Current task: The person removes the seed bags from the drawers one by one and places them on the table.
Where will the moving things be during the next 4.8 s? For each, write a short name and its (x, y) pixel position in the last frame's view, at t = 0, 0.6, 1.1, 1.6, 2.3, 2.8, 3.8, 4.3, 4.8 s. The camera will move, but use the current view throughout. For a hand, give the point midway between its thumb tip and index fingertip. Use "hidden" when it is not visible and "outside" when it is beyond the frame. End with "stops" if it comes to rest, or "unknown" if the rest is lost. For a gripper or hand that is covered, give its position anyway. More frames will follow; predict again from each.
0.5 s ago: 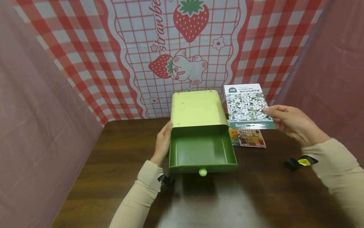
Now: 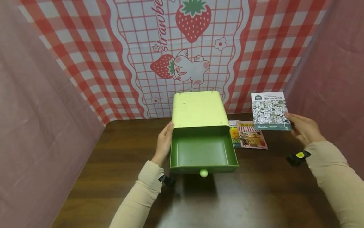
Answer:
white-flower seed packet: (270, 111) (272, 131) (267, 134) (267, 135) stops
right hand: (286, 115) (289, 132) (285, 136) (282, 139) (280, 142) (280, 144) (261, 109) (238, 120) (219, 154)

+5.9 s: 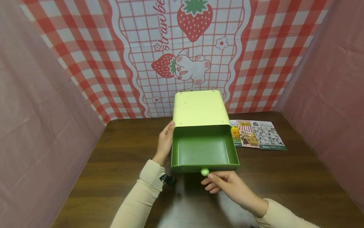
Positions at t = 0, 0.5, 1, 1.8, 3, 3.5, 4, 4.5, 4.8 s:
green drawer with round knob: (204, 150) (204, 150) (204, 147) (203, 139) (203, 129) stops
right hand: (208, 176) (205, 172) (204, 167) (203, 149) (202, 132) (202, 133) (206, 141) (204, 147) (203, 145)

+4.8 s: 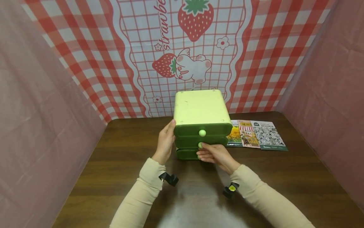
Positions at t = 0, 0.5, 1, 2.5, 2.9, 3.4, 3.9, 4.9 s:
green drawer with round knob: (201, 142) (201, 143) (202, 146) (205, 160) stops
right hand: (203, 145) (203, 146) (203, 150) (207, 176) (207, 181) (207, 182) (211, 187) (214, 150)

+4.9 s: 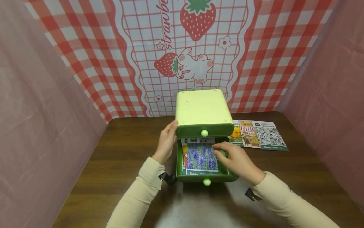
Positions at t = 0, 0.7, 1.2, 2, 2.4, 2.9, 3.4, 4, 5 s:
right hand: (216, 149) (210, 152) (209, 153) (206, 154) (205, 154) (205, 153) (204, 153) (205, 149) (209, 156)

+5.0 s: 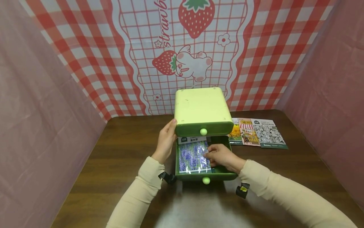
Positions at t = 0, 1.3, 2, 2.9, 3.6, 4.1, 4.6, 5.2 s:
lavender seed packet: (195, 156) (204, 158) (224, 170) (263, 154) (253, 153) (246, 159) (245, 163) (245, 165)
right hand: (208, 154) (220, 153) (235, 164) (276, 154) (265, 155) (254, 160) (253, 163) (255, 166)

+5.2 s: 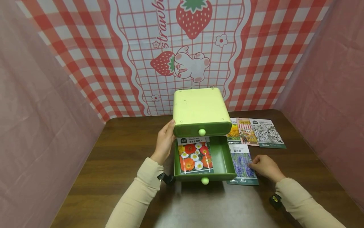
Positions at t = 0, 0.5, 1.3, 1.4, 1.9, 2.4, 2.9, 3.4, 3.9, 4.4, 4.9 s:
lavender seed packet: (243, 165) (242, 166) (241, 155) stops
right hand: (254, 166) (254, 166) (252, 143) (249, 140) (218, 144) (204, 149) (202, 152) (202, 152) (202, 149) (206, 144) (208, 146)

